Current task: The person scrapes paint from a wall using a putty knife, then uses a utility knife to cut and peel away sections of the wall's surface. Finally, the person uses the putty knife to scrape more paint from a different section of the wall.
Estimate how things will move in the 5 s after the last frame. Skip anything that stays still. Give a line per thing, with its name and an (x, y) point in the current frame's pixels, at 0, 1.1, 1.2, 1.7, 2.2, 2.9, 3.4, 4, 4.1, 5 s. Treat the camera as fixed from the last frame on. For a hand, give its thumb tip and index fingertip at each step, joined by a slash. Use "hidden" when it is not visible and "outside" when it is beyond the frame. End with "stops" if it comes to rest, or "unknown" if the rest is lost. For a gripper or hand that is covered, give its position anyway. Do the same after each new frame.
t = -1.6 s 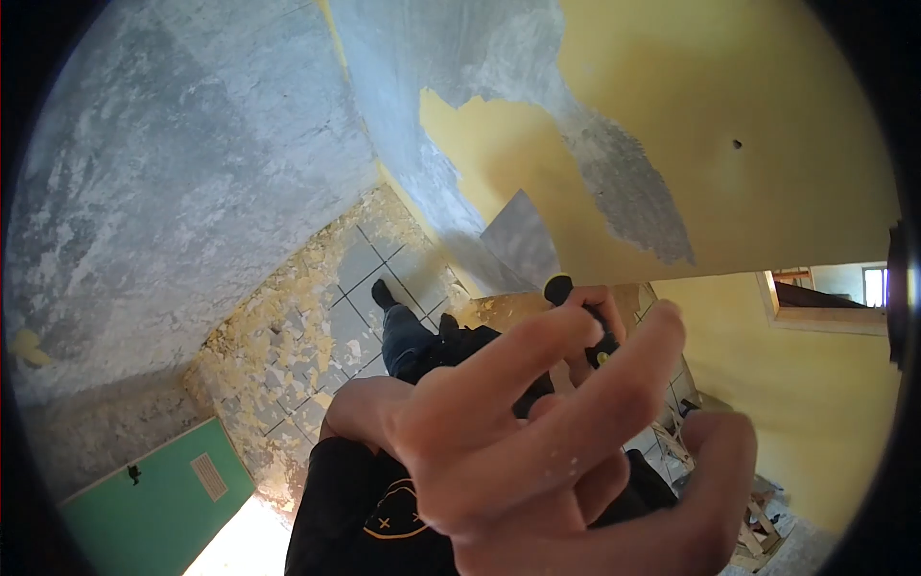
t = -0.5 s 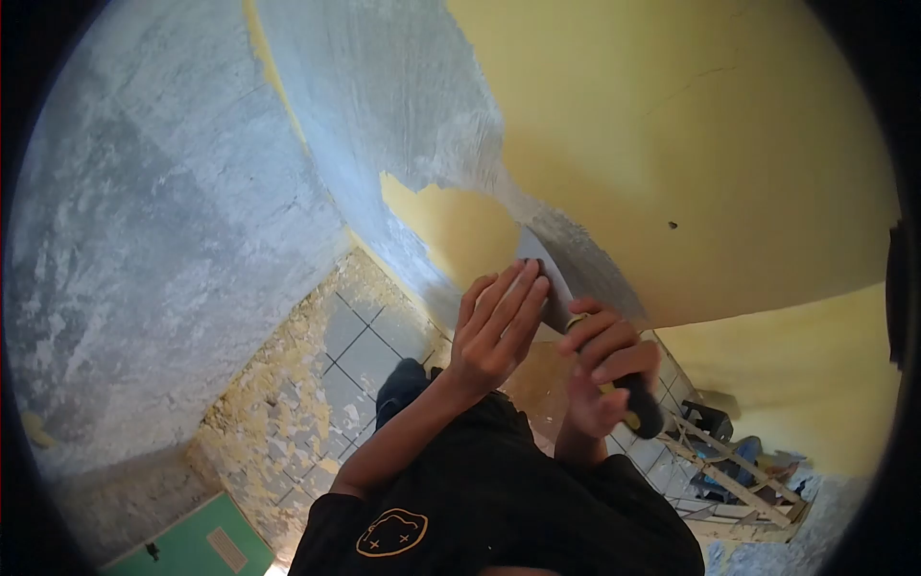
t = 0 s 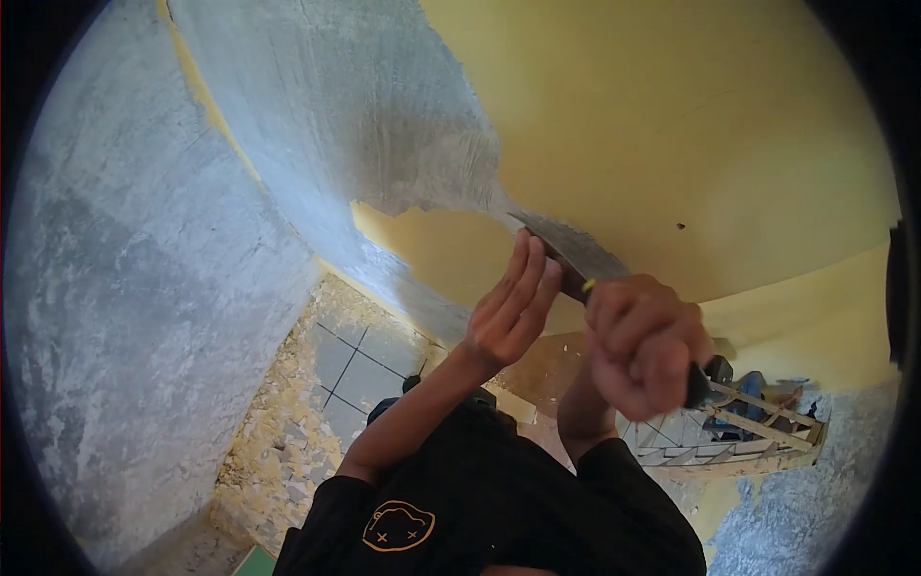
putty knife with black and yellow handle: (584, 289) (566, 299) (581, 301) (500, 405) (346, 333) (322, 354) (337, 354) (341, 354) (342, 355) (592, 299)
left hand: (541, 280)/(548, 257) (515, 294)/(536, 272) (494, 292)/(519, 277) (469, 342)/(477, 312) (364, 348)/(353, 332) (342, 364)/(330, 355) (352, 360)/(343, 350) (356, 358)/(347, 350) (359, 361)/(349, 351) (557, 301)/(555, 264)
right hand: (679, 360)/(635, 357) (652, 364)/(617, 362) (684, 372)/(643, 373) (430, 401)/(467, 394) outside/(500, 554) outside/(497, 570) outside outside outside (709, 352)/(654, 377)

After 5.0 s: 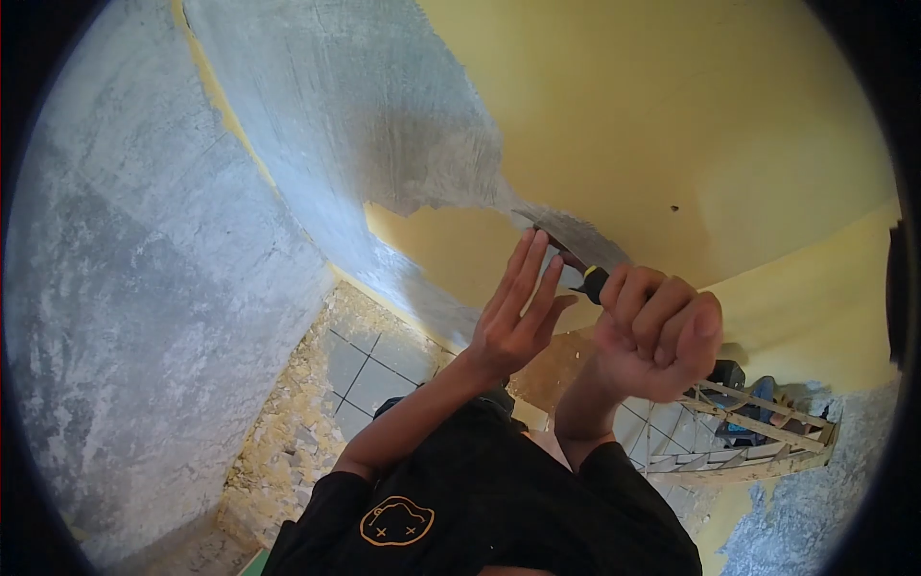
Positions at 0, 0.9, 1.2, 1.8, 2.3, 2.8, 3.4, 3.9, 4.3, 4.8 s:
putty knife with black and yellow handle: (594, 284) (567, 286) (552, 278) (551, 297) (548, 302) (525, 293) (553, 349) (592, 329) (569, 285) (566, 324)
left hand: (563, 292)/(560, 255) (546, 288)/(547, 264) (535, 293)/(530, 266) (534, 299)/(528, 262) (529, 311)/(527, 269) (513, 322)/(507, 273) (528, 309)/(509, 267) (533, 321)/(511, 285) (477, 341)/(478, 306) (554, 305)/(520, 279)
right hand: (707, 321)/(656, 354) (642, 332)/(609, 359) (611, 319)/(585, 346) (603, 342)/(587, 364) (574, 366)/(556, 376) (519, 337)/(529, 360) (556, 449)/(570, 448) (530, 366)/(561, 377) (521, 331)/(563, 354) (583, 408)/(593, 402)

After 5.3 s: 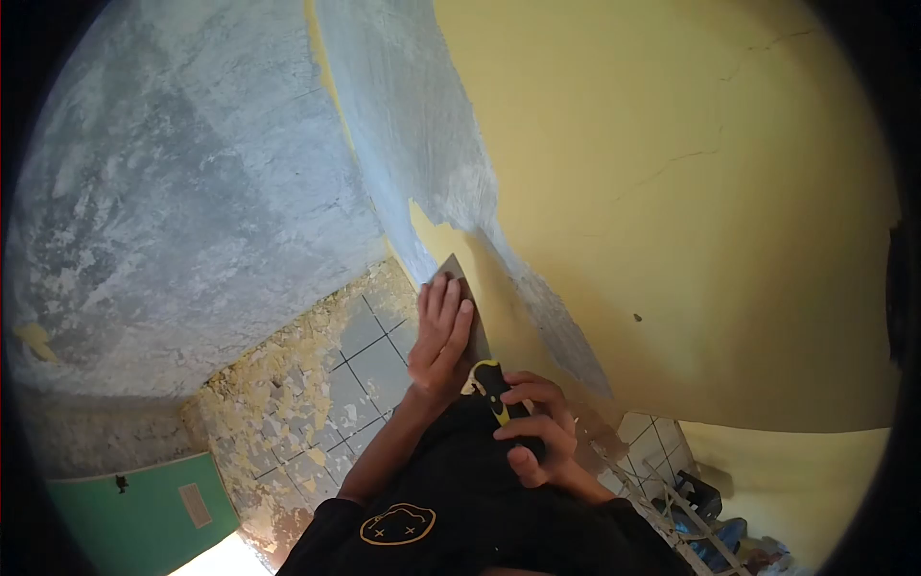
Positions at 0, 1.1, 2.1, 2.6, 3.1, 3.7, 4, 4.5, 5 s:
putty knife with black and yellow handle: (486, 373) (528, 415) (570, 409) (569, 421) (567, 429) (566, 421) (565, 419) (560, 403) (561, 417)
left hand: (469, 320)/(470, 298) (520, 396)/(544, 368) (578, 403)/(572, 356) (582, 414)/(578, 373) (579, 418)/(578, 376) (572, 393)/(571, 344) (572, 392)/(570, 343) (564, 374)/(554, 321) (570, 383)/(560, 333)
right hand: (502, 447)/(502, 432) (515, 430)/(532, 391) (569, 420)/(544, 396) (566, 425)/(554, 391) (572, 434)/(550, 407) (574, 418)/(549, 386) (573, 420)/(553, 385) (566, 407)/(540, 374) (566, 415)/(544, 378)

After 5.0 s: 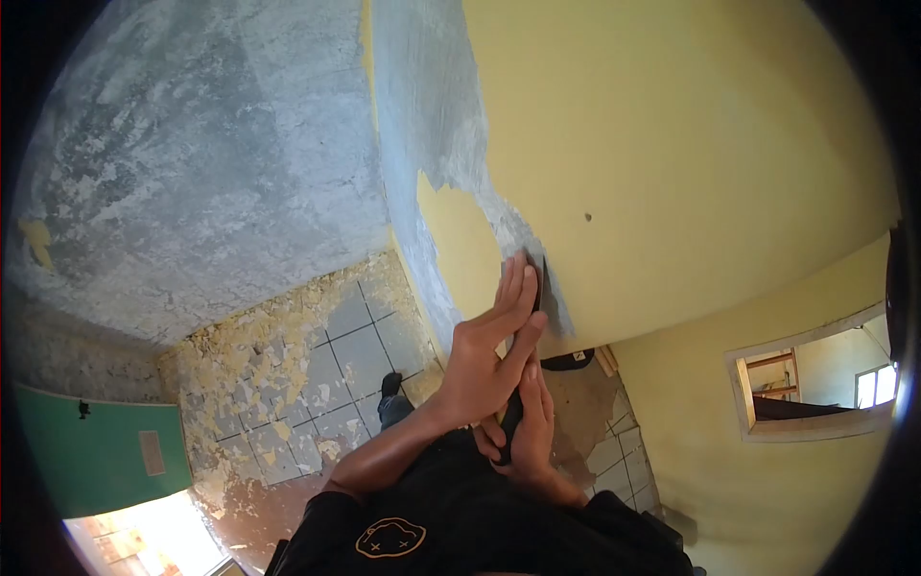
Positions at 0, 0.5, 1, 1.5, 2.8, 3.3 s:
putty knife with black and yellow handle: (524, 360) (512, 334) (511, 344) (493, 323) (500, 329) (428, 392)
left hand: (536, 319)/(530, 267) (525, 281)/(518, 234) (526, 283)/(522, 235) (518, 272)/(518, 228) (485, 281)/(483, 253) (402, 366)/(387, 332)
right hand: (529, 359)/(513, 328) (523, 341)/(506, 313) (524, 346)/(504, 314) (504, 326)/(489, 296) (499, 338)/(504, 302) (434, 406)/(429, 369)

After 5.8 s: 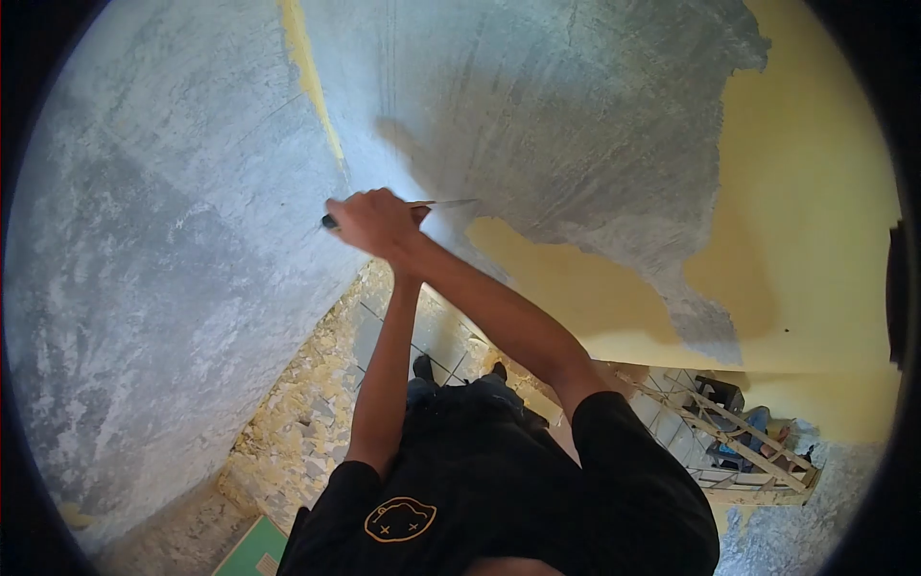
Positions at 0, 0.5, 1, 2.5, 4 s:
putty knife with black and yellow handle: (403, 207) (415, 220) (412, 226) (412, 239) (412, 230)
right hand: (336, 226)/(347, 214) (345, 241)/(353, 231) (358, 243)/(364, 241) (357, 269)/(359, 267) (368, 250)/(367, 250)

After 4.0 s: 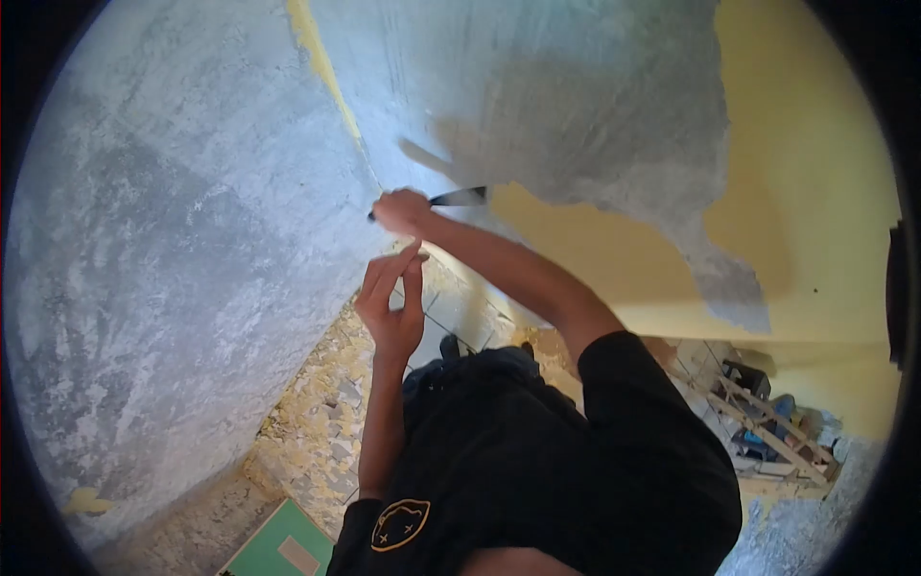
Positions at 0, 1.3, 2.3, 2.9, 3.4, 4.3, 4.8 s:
putty knife with black and yellow handle: (430, 202) (415, 215) (432, 208) (421, 202) (435, 207) (418, 152) (431, 163)
left hand: (413, 261)/(415, 245) (380, 277)/(379, 261) (354, 287)/(355, 270) (372, 276)/(375, 261) (359, 277)/(361, 264) (378, 271)/(382, 259) (352, 294)/(355, 281)
right hand: (386, 223)/(386, 223) (379, 231)/(383, 228) (384, 223)/(390, 223) (367, 216)/(372, 216) (386, 210)/(389, 208) (368, 144)/(384, 135) (375, 159)/(387, 149)

